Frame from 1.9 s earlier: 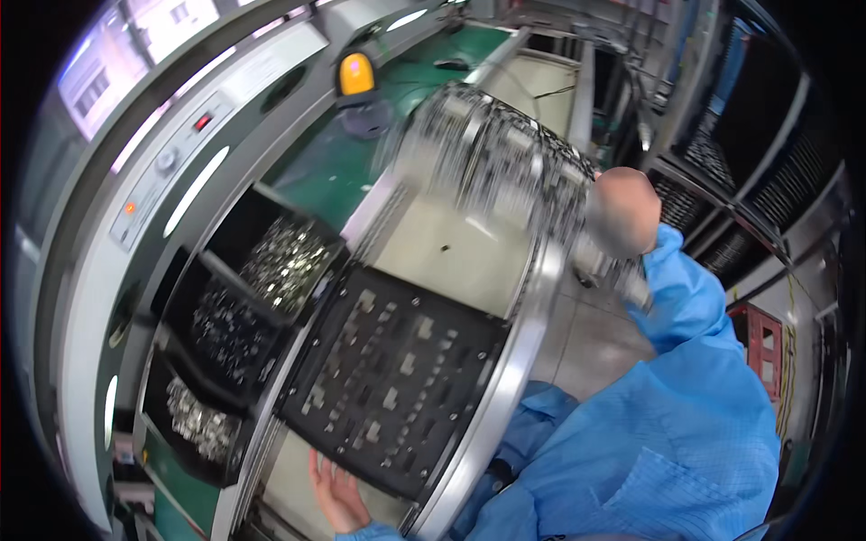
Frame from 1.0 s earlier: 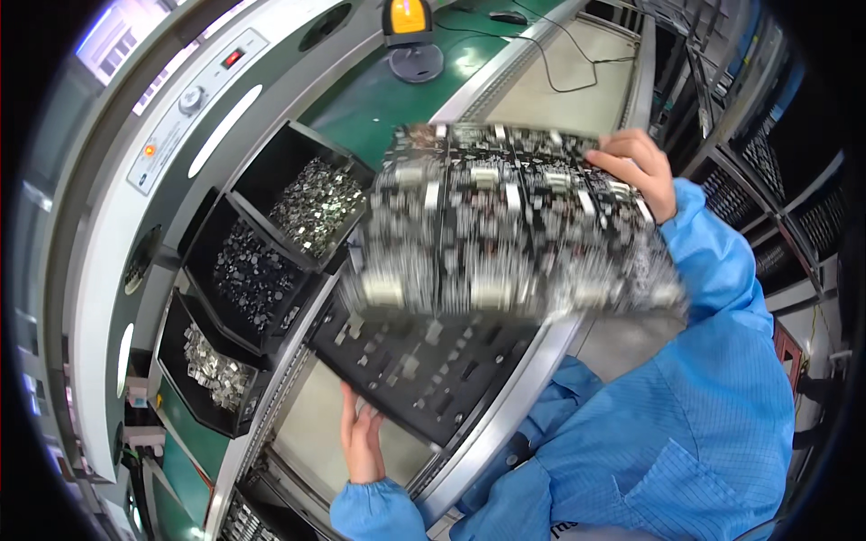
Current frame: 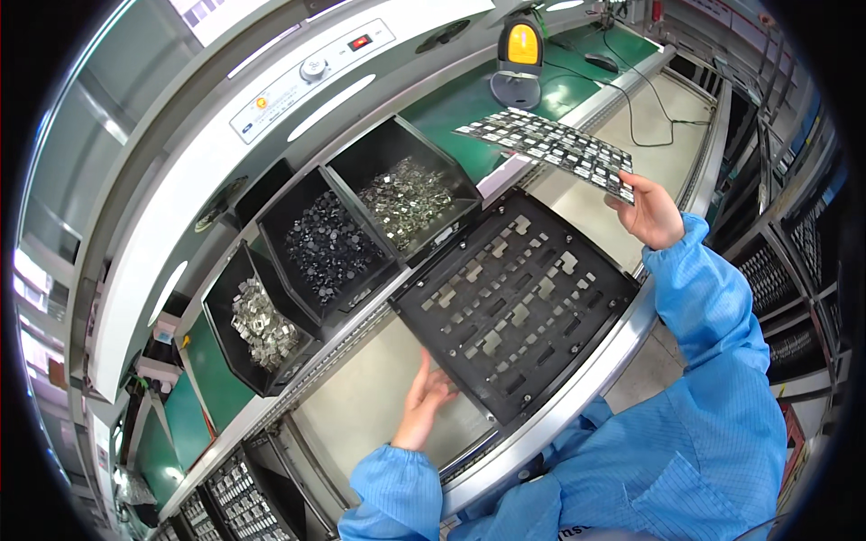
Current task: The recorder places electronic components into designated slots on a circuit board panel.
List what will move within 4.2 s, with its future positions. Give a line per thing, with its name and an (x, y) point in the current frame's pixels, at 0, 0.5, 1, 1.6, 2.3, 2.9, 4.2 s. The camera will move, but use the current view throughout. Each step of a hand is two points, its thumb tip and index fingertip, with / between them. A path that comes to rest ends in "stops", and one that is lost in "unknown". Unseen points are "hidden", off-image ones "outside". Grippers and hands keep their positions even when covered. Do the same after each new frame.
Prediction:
black circuit board panel: (555, 146) (586, 163) (588, 304) (536, 289) (518, 299) (512, 306) (493, 318)
black slotted carrier tray: (514, 304) (506, 323) stops
left hand: (439, 387)/(420, 350) (498, 367)/(458, 317) (495, 351)/(498, 308) (393, 386)/(377, 343) (510, 403)/(506, 379) (503, 405)/(499, 388) (495, 417)/(475, 402)
right hand: (621, 171)/(606, 171) (653, 202)/(634, 196) (648, 252)/(603, 258) (602, 256)/(588, 232) (593, 269)/(584, 239) (584, 282)/(576, 245) (584, 332)/(561, 308)

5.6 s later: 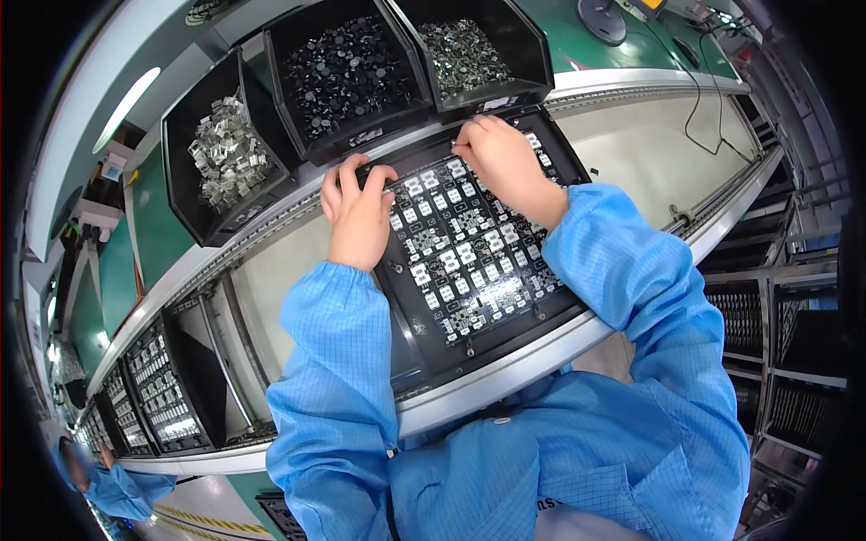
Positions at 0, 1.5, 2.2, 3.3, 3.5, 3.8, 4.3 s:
small silver component: hidden hidden (429, 160) (419, 169) (408, 167) (404, 168) hidden
small round black component: hidden hidden (363, 125) (377, 180) (379, 181) (385, 182) (423, 168)
left hand: (386, 199)/(390, 180) (332, 127)/(339, 112) (355, 125)/(356, 121) (362, 183)/(370, 173) (365, 185)/(374, 174) (375, 187)/(383, 175) (409, 187)/(426, 160)
right hand: (459, 148)/(467, 142) (430, 87)/(427, 82) (436, 158)/(432, 153) (428, 174)/(420, 166) (418, 170)/(407, 159) (409, 171)/(404, 160) (461, 52)/(457, 47)

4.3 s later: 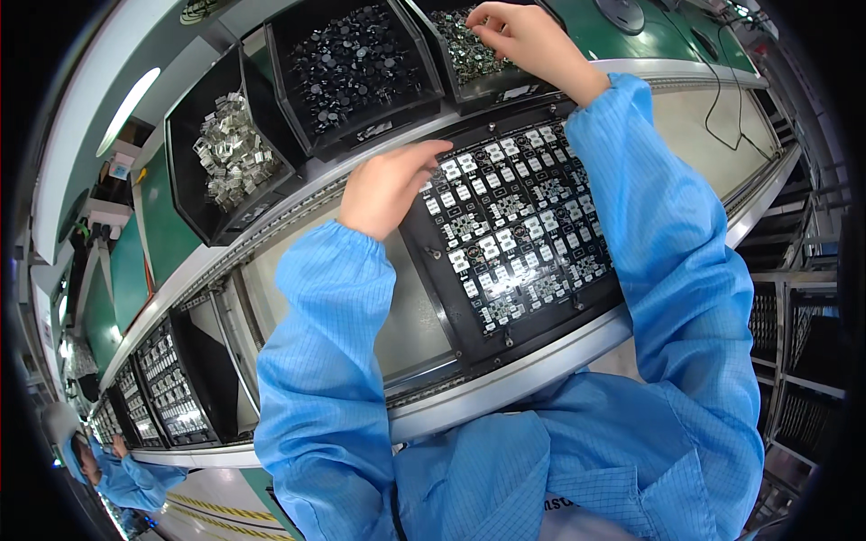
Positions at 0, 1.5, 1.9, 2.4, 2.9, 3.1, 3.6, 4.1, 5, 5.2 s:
small silver component: hidden (502, 49) (470, 258) (464, 256) hidden hidden hidden hidden hidden hidden
small round black component: hidden hidden hidden hidden hidden hidden (427, 237) (440, 244) (451, 246) (450, 248)
left hand: (424, 178)/(443, 149) (429, 176)/(456, 151) (372, 103)/(374, 98) (374, 84)/(375, 87) (377, 80)/(381, 79) (386, 80)/(383, 70) (418, 243)/(432, 224) (434, 250)/(439, 231) (433, 265)/(450, 249) (429, 264)/(452, 247)
right hand: (480, 30)/(475, 26) (511, 54)/(504, 51) (483, 259)/(471, 257) (479, 257)/(467, 245) (503, 45)/(501, 43) (493, 70)/(485, 63) (495, 56)/(486, 51) (507, 44)/(498, 35) (524, 37)/(518, 25) (521, 36)/(515, 24)

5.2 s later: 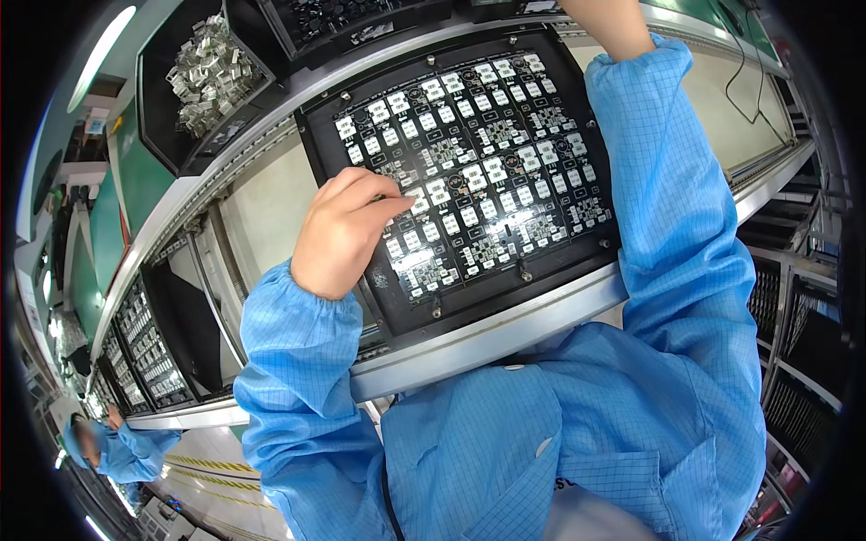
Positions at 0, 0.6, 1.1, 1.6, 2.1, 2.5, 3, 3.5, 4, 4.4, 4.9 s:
small silver component: hidden (481, 19) (491, 70) (450, 82) (449, 84) hidden hidden hidden hidden hidden hidden
left hand: (385, 215)/(408, 199) (387, 217)/(356, 159) outside (333, 32)/(339, 19) (329, 25)/(336, 12) (332, 9)/outside (420, 86)/(428, 81) (424, 95)/(439, 80) (415, 94)/(424, 84) (417, 102)/(429, 92) (397, 40)/(427, 15)
right hand: outside (499, 24)/(486, 10) (504, 70)/(490, 63) (472, 85)/(454, 74) (465, 89)/(445, 79) (449, 37)/(438, 22) outside outside outside outside (488, 98)/(476, 86)

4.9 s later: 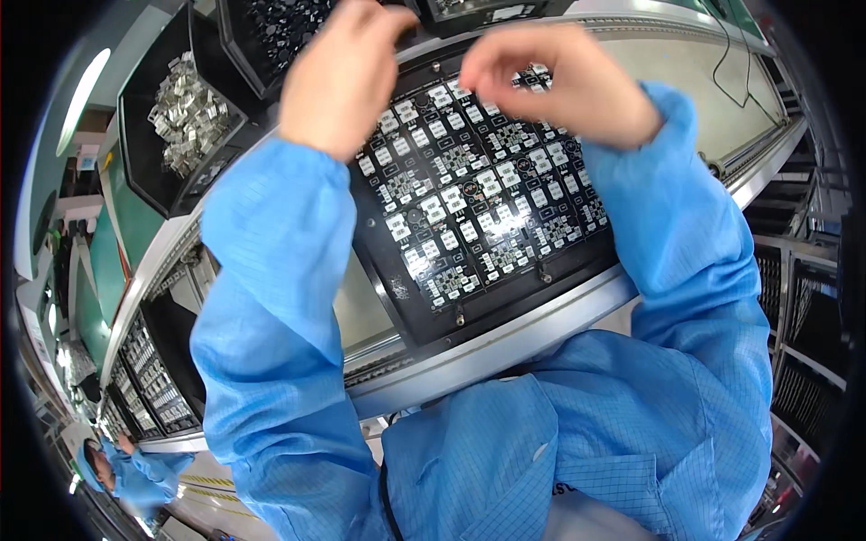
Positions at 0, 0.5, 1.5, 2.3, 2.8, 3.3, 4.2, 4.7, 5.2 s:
small silver component: (470, 91) (476, 191) hidden hidden hidden hidden hidden hidden hidden
small silver component: hidden hidden hidden hidden hidden (486, 22) (450, 82) hidden hidden
small round black component: hidden hidden (455, 189) (477, 172) (481, 177) hidden hidden hidden hidden
left hand: (387, 48)/(416, 20) (323, 38)/(327, 39) (443, 199)/(459, 178) (444, 196)/(475, 169) (442, 203)/(480, 175) (458, 185)/(480, 154) (346, 10)/(345, 13) outside (448, 73)/(462, 60)
right hand: (487, 98)/(473, 87) (489, 192)/(483, 183) outside outside outside (500, 18)/(493, 13) (463, 81)/(450, 72) outside outside

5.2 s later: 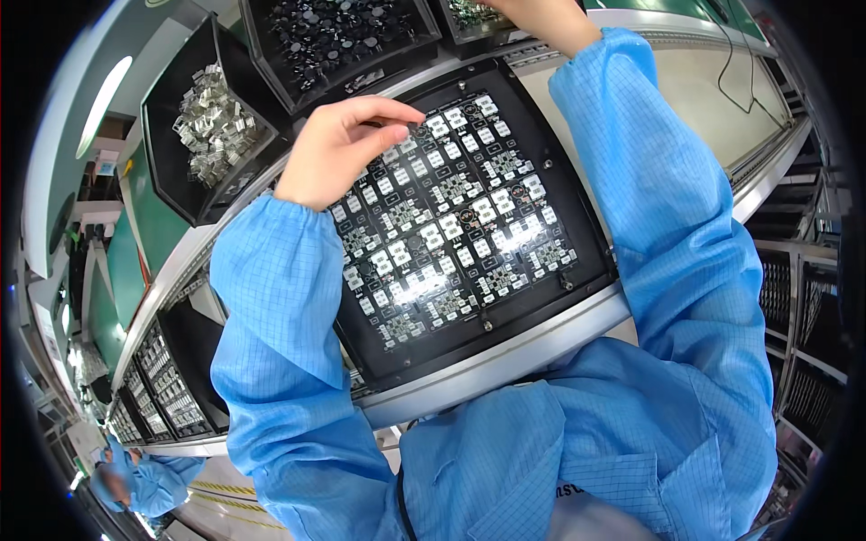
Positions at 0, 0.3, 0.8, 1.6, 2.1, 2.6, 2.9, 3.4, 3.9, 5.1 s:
small round black component: hidden hidden hidden hidden hidden hidden hidden (392, 201) (435, 209) (433, 218)
left hand: (402, 133)/(417, 117) (408, 138)/(418, 124) (405, 134)/(422, 122) (384, 34)/(410, 15) (362, 8)/(358, 13) outside (383, 60)/(381, 62) (392, 202)/(410, 185) (423, 215)/(433, 197) (426, 226)/(427, 212)
right hand: (480, 1)/outside outside outside outside outside (470, 204)/(456, 198) (470, 212)/(455, 203) (482, 60)/(473, 43) (492, 5)/outside outside

